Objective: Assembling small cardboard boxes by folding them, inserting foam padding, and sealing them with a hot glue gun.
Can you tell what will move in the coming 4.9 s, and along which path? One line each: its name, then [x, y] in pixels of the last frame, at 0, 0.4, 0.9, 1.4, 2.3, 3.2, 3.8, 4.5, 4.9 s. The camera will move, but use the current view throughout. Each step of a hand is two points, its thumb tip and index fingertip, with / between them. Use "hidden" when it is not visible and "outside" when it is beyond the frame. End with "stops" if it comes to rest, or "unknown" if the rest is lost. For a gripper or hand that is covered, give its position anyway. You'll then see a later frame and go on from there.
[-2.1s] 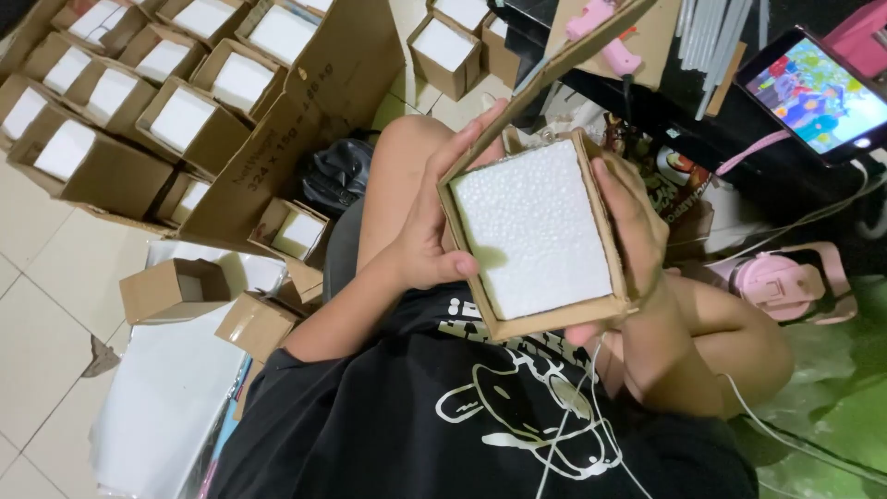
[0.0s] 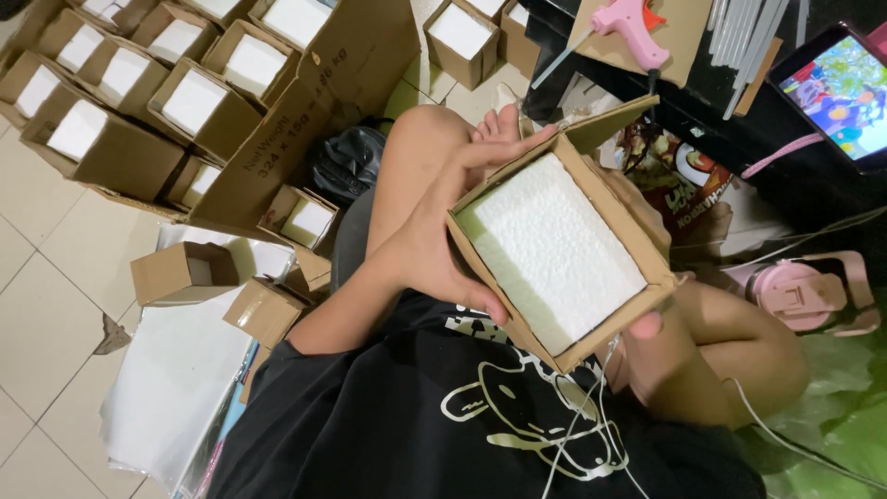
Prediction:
cardboard box with white foam insert: [557, 247] [571, 248] [544, 267] [563, 274] [569, 270] [532, 310] [518, 312] [566, 271] [566, 284]
left hand: [511, 322]/[522, 155] [517, 330]/[541, 135] [443, 156]/[484, 181] [496, 185]/[558, 157] [527, 153]/[563, 166] [452, 248]/[490, 224] [411, 218]/[414, 186] [513, 354]/[493, 180] [524, 352]/[491, 185]
right hand: [632, 488]/[633, 398] [678, 336]/[656, 257] [652, 284]/[571, 230] [679, 278]/[585, 234] [699, 259]/[594, 218] [656, 217]/[596, 231] [564, 423]/[605, 243] [619, 334]/[662, 296] [634, 336]/[661, 310]

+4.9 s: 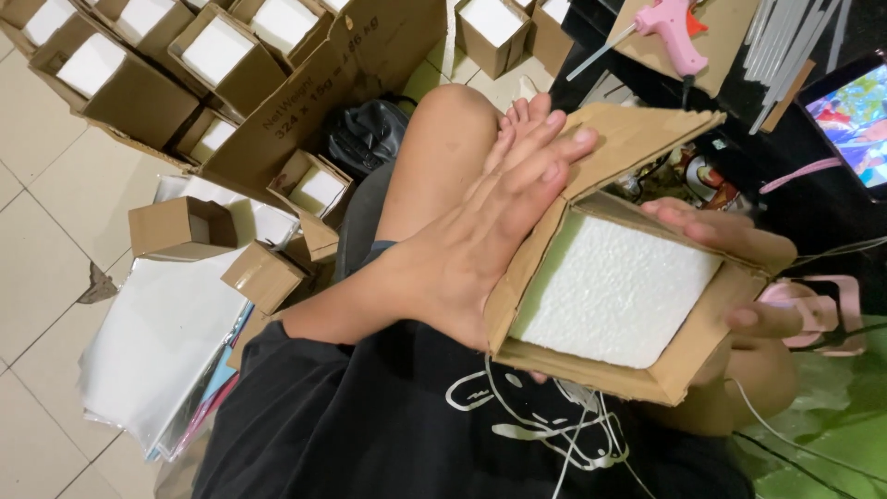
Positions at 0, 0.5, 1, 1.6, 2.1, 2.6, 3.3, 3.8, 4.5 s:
cardboard box with white foam insert: [621, 280] [596, 197] [595, 171] [578, 200] [568, 214] [569, 233] [576, 255] [577, 249] [577, 244]
pink hot glue gun: [669, 26] [669, 26] [669, 26] [669, 26] [698, 8] [759, 221] [636, 191] [683, 171] [700, 178]
left hand: [558, 345]/[568, 168] [529, 291]/[530, 117] [563, 276]/[561, 122] [513, 289]/[534, 155] [492, 306]/[517, 169] [500, 300]/[526, 170] [510, 327]/[545, 192] [511, 322]/[544, 191] [508, 316]/[541, 183]
right hand: [681, 339]/[722, 316] [538, 276]/[656, 253] [541, 243]/[551, 266] [706, 53]/[747, 27] [698, 23]/outside [758, 161]/[718, 177] [623, 216]/[651, 206] [672, 190]/[698, 167] [685, 195]/[709, 180]

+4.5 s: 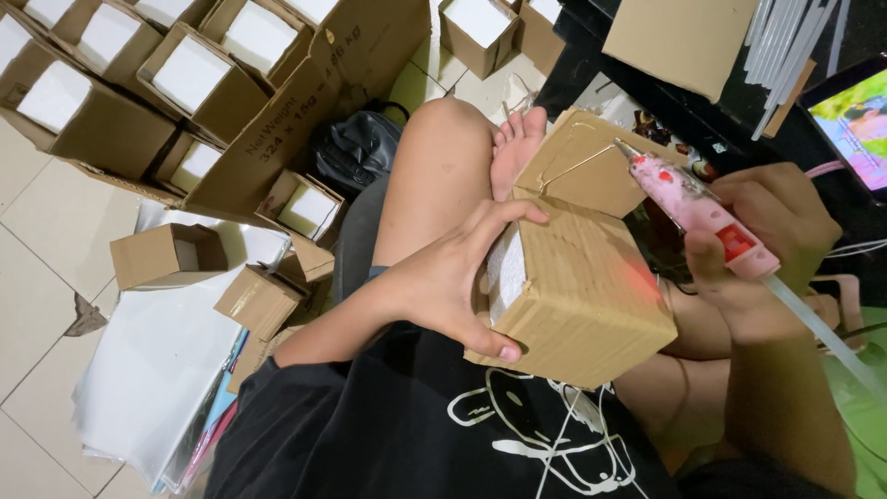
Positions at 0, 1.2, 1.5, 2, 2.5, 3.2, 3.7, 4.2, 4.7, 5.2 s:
cardboard box with white foam insert: [577, 277] [583, 274] [587, 280] [593, 288] [595, 287] [595, 283] [595, 283] [593, 286] [590, 292] [588, 297]
pink hot glue gun: [700, 215] [733, 256] [719, 270] [677, 252] [718, 272] [758, 285] [784, 281] [828, 269] [800, 262] [717, 245]
left hand: [510, 352]/[537, 215] [504, 351]/[535, 209] [509, 354]/[541, 215] [511, 363]/[551, 225] [512, 361]/[552, 221] [505, 362]/[549, 217] [503, 362]/[548, 218] [502, 367]/[546, 224] stops
right hand: [684, 223]/[707, 202] [708, 266]/[716, 251] [687, 282]/[699, 248] [627, 269]/[666, 244] [667, 288]/[694, 264] [698, 291]/[727, 268] [718, 285]/[749, 271] [757, 266]/[767, 270] [717, 268]/[747, 247] [643, 269]/[698, 233]

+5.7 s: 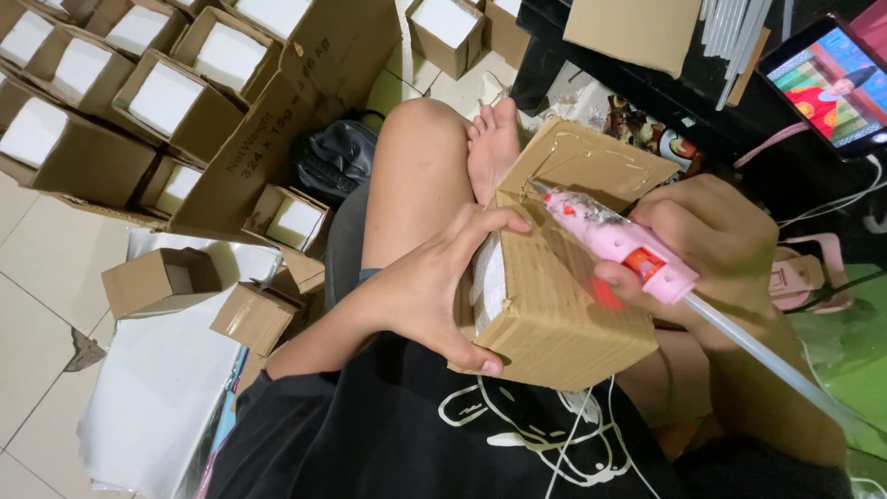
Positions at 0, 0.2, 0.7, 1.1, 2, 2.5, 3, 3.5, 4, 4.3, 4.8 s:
pink hot glue gun: [618, 244] [610, 242] [625, 231] [645, 221] [658, 248] [668, 257] [683, 251] [664, 247] [635, 262] [629, 250] [625, 248]
right hand: [592, 266]/[634, 233] [581, 258]/[634, 235] [596, 253]/[633, 220] [599, 242]/[667, 218] [633, 273]/[671, 246] [640, 269]/[683, 245] [654, 264]/[693, 245] [623, 267]/[670, 244] [601, 291]/[650, 252] [594, 270]/[651, 244] [589, 274]/[648, 244]

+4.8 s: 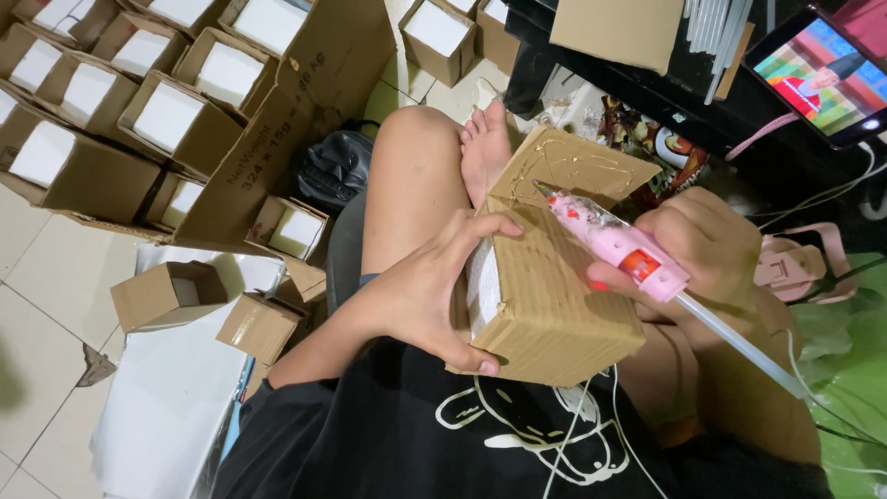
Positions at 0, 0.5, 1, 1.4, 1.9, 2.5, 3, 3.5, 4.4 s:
pink hot glue gun: [617, 245] [640, 234] [663, 239] [655, 253] [674, 251] [684, 248] [667, 259] [681, 254] [624, 250]
right hand: [583, 273]/[640, 241] [600, 269]/[648, 216] [621, 272]/[669, 230] [616, 275]/[669, 241] [634, 275]/[674, 237] [653, 268]/[686, 239] [650, 273]/[675, 247] [651, 267]/[681, 245] [595, 270]/[636, 234]

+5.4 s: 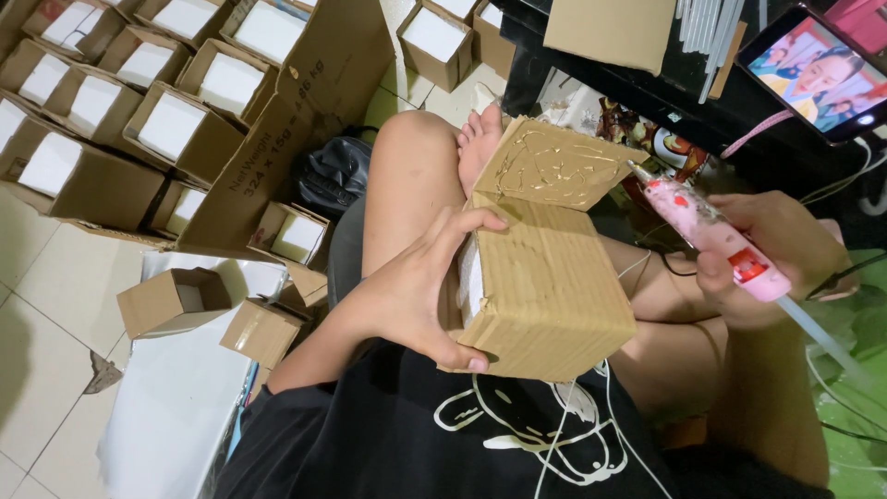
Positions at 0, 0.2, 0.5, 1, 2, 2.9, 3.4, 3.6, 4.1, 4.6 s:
cardboard box with white foam insert: [542, 273] [540, 273] [530, 263] [495, 228] [548, 163] [562, 236] [557, 241] [559, 243] [561, 248] [549, 265]
pink hot glue gun: [714, 236] [719, 230] [687, 221] [671, 55] [659, 15] stops
left hand: [473, 363]/[497, 221] [471, 363]/[493, 219] [460, 357]/[476, 211] [440, 326]/[436, 178] [529, 273]/[477, 140] [478, 268]/[489, 132] [490, 283]/[493, 128] [495, 290]/[502, 135] [507, 291]/[517, 164] [474, 275]/[506, 212]
right hand: [690, 236]/[711, 212] [694, 236]/[715, 223] [667, 229]/[694, 207] [654, 69]/[708, 39] [527, 255]/[655, 159] [528, 288]/[648, 173] [541, 279]/[635, 183] [550, 281]/[631, 192] [566, 273]/[623, 203] [581, 265]/[616, 216]

